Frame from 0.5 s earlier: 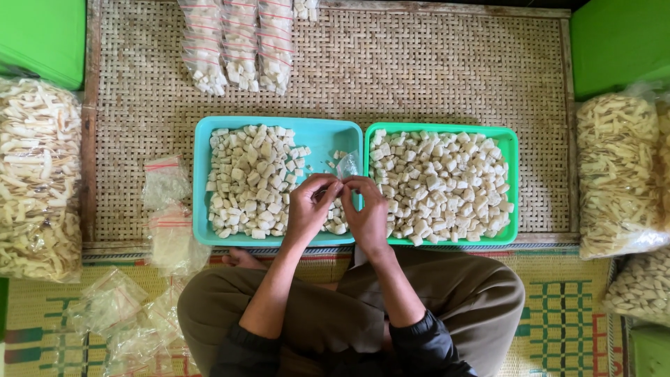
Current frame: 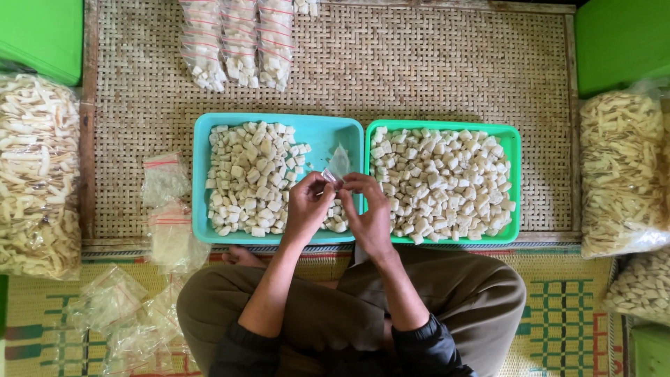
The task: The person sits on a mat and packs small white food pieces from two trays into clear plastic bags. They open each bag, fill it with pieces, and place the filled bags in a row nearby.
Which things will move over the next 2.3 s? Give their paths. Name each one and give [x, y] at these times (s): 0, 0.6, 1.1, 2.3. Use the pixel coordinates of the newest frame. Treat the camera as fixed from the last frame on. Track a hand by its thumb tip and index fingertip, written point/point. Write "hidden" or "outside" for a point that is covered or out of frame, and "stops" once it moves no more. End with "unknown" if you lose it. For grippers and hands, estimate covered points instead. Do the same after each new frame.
small clear plastic zip bag: [336, 167] [351, 176] [352, 174] [335, 185]
left hand: [331, 189]/[334, 188] [343, 191]/[342, 172] [343, 189]/[343, 184] [345, 196]/[344, 201]
right hand: [342, 189]/[342, 187] [369, 183]/[383, 164] [374, 184]/[391, 165] [341, 201]/[339, 203]

